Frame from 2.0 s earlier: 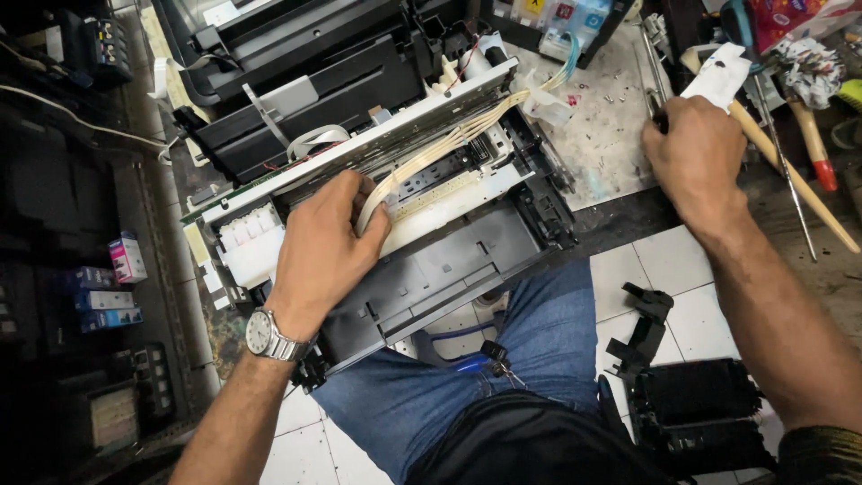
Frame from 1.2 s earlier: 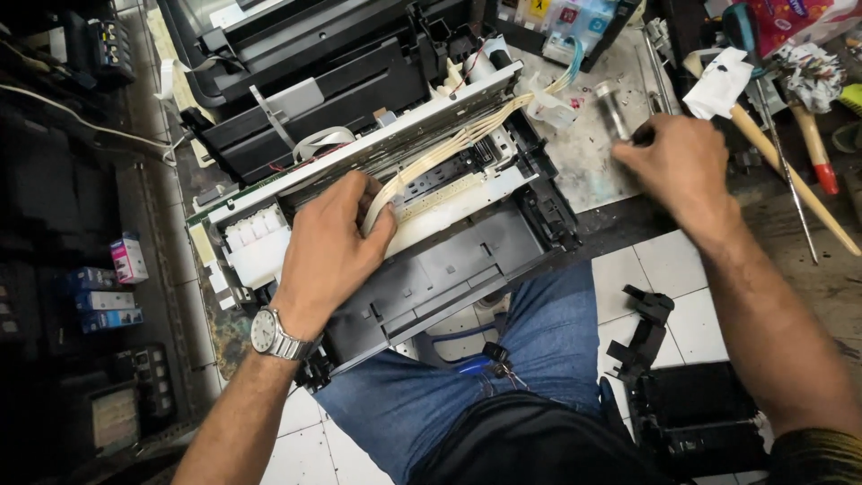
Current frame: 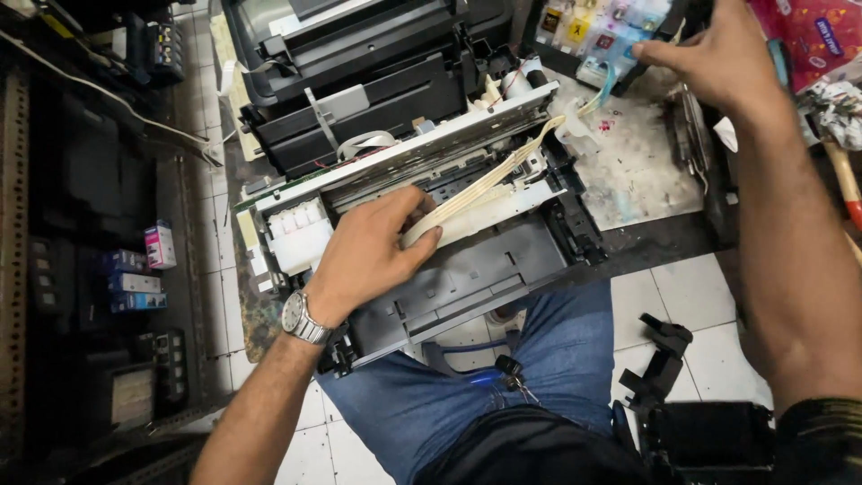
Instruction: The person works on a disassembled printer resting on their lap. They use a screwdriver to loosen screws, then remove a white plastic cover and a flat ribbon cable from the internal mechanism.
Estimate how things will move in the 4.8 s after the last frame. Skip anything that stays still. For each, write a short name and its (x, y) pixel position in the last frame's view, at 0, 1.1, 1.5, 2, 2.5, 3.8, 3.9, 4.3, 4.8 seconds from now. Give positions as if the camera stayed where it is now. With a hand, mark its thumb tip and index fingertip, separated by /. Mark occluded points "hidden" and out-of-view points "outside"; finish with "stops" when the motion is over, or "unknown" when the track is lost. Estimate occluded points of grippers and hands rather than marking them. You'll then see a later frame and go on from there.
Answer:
cream flat ribbon of ink tubes: (471, 193) (459, 205) (473, 205) (491, 207) (487, 205) (558, 182) (530, 199) (484, 208) (476, 199)
multicolor ink tank unit: (602, 32) (657, 101) (647, 92) stops
left hand: (437, 231)/(423, 220) (440, 235)/(431, 220) (436, 233)/(434, 222) (432, 236)/(432, 227) (424, 230)/(439, 209) (544, 176)/(540, 169) (521, 171)/(533, 167) (463, 214)/(455, 207) (446, 205)/(445, 202)
right hand: (638, 51)/outside (701, 131)/(715, 110) (569, 150)/(595, 99) (623, 195)/(653, 140) (609, 173)/(621, 122) (596, 152)/(615, 129) (594, 154)/(610, 133) (561, 171)/(578, 133) (540, 181)/(545, 170)

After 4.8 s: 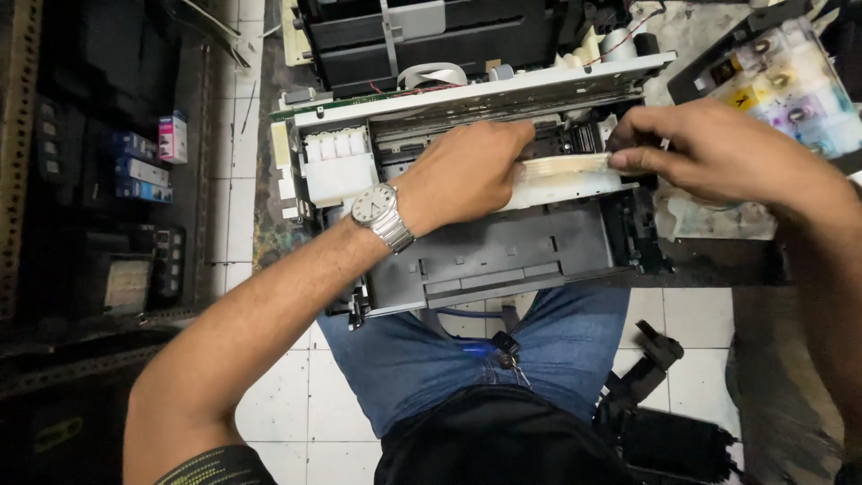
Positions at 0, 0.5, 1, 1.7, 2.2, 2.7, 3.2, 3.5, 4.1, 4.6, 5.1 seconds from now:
cream flat ribbon of ink tubes: (541, 167) (544, 162) (534, 172) (519, 170) (515, 167) (512, 176) stops
left hand: (509, 167)/(508, 162) (531, 178)/(517, 163) (504, 185)/(508, 170) (517, 205)/(497, 173) (514, 209)/(494, 177) (507, 198)/(498, 168) (506, 201)/(491, 182) (509, 199)/(492, 184) (514, 194)/(497, 180) (515, 194)/(498, 176) (492, 197)/(492, 183)
right hand: (620, 164)/(626, 153) (616, 158)/(621, 150) (595, 185)/(611, 150) (541, 190)/(557, 174) (541, 189)/(549, 172) (540, 195)/(547, 181) (538, 197)/(545, 178) (539, 199)/(541, 176) (540, 195)/(541, 177) (537, 192)/(544, 179) (530, 196)/(541, 180)

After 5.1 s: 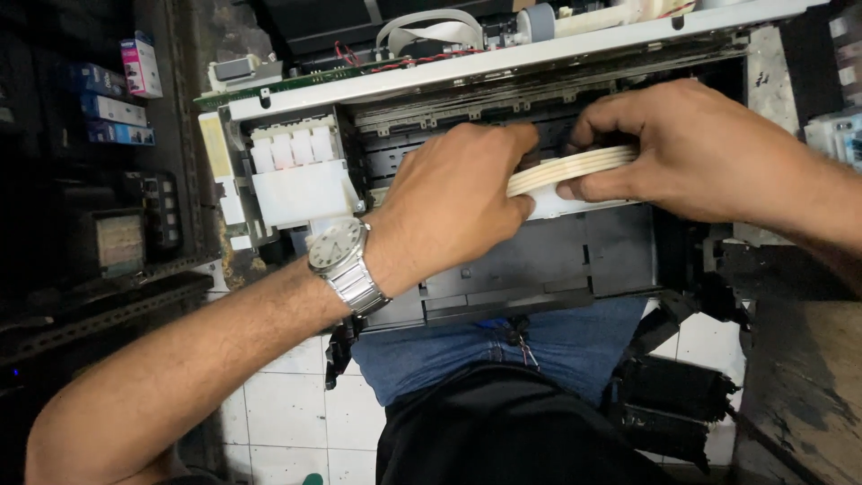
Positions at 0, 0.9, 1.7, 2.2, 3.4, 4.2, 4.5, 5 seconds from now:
cream flat ribbon of ink tubes: (544, 172) (544, 193) (547, 195) (561, 172) (555, 168) stops
left hand: (516, 202)/(517, 179) (496, 211)/(523, 190) (486, 218)/(507, 208) (542, 199)/(511, 192) (548, 190)/(519, 176) (552, 191)/(519, 172) (563, 193)/(520, 168) (552, 195)/(525, 166)
right hand: (567, 194)/(583, 168) (648, 180)/(640, 150) (662, 178)/(647, 149) (661, 158)/(652, 135) (580, 187)/(582, 144) (581, 203)/(577, 143) (578, 203)/(575, 140) (584, 210)/(577, 143)

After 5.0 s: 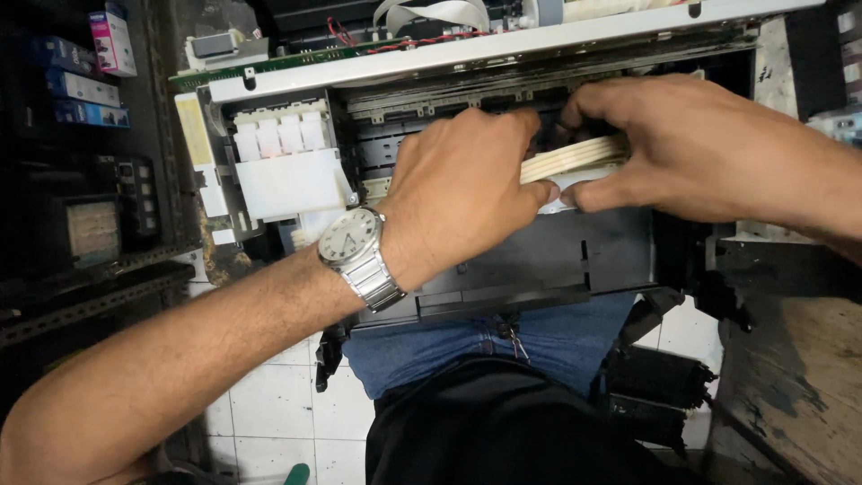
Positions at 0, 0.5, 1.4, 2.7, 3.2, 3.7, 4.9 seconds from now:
cream flat ribbon of ink tubes: (550, 162) (562, 161) (568, 184) (569, 184) (574, 183) (574, 180) (557, 195)
left hand: (550, 188)/(522, 157) (540, 186)/(518, 168) (542, 199)/(531, 162) (549, 199)/(540, 158) (553, 198)/(539, 159) (544, 187)/(550, 167) (500, 231)/(521, 214)
right hand: (582, 205)/(575, 135) (650, 162)/(640, 116) (653, 190)/(628, 174) (639, 193)/(648, 158) (634, 182)/(655, 180) (639, 184)/(628, 148) (706, 160)/(612, 187)

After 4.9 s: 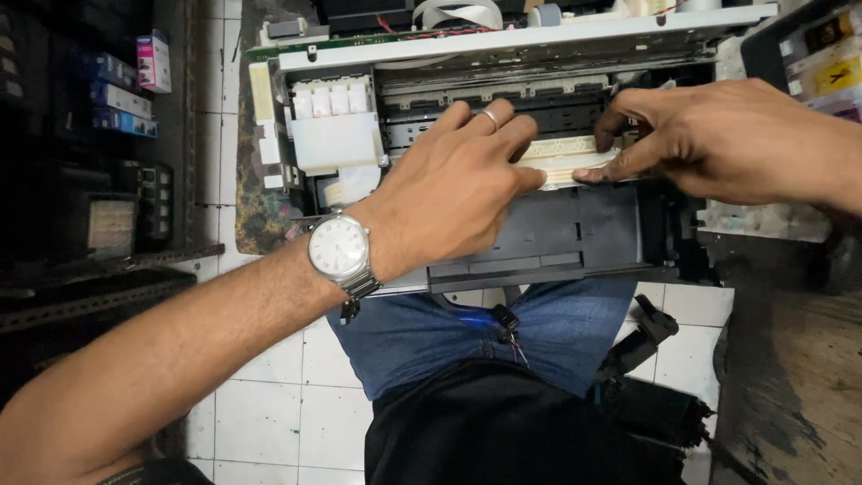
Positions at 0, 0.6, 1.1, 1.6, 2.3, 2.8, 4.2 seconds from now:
cream flat ribbon of ink tubes: (555, 176) (511, 178) (515, 172) (518, 168) (458, 177) (466, 171) (464, 155)
left hand: (506, 201)/(525, 186) (449, 194)/(449, 204) (447, 191)/(455, 193) (440, 158)/(437, 177) (358, 186)/(376, 130) (378, 160)/(392, 73) (444, 190)/(428, 180)
right hand: (680, 151)/(602, 176) (665, 154)/(593, 171) (658, 161)/(599, 165) (589, 202)/(600, 175) (507, 181)/(598, 191) (503, 177)/(597, 179) unknown

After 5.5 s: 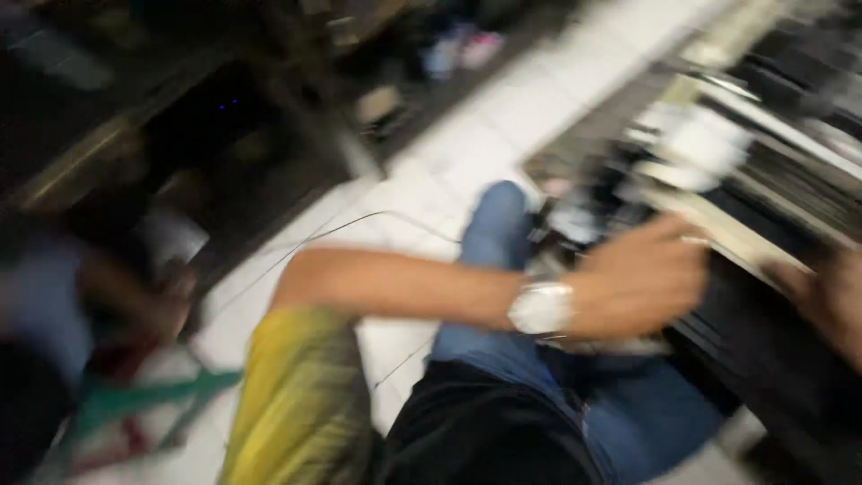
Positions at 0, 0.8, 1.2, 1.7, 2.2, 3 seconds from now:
cream flat ribbon of ink tubes: (727, 236) (808, 210) (818, 220) (839, 250) (835, 264) (846, 259)
left hand: (687, 281)/(669, 296) (714, 296)/(779, 236) (718, 298)/(799, 257) (757, 300)/(811, 267) (768, 298)/(818, 272) (756, 297)/(814, 269)
right hand: (771, 267)/(807, 278) (856, 281)/(851, 281) outside outside outside outside

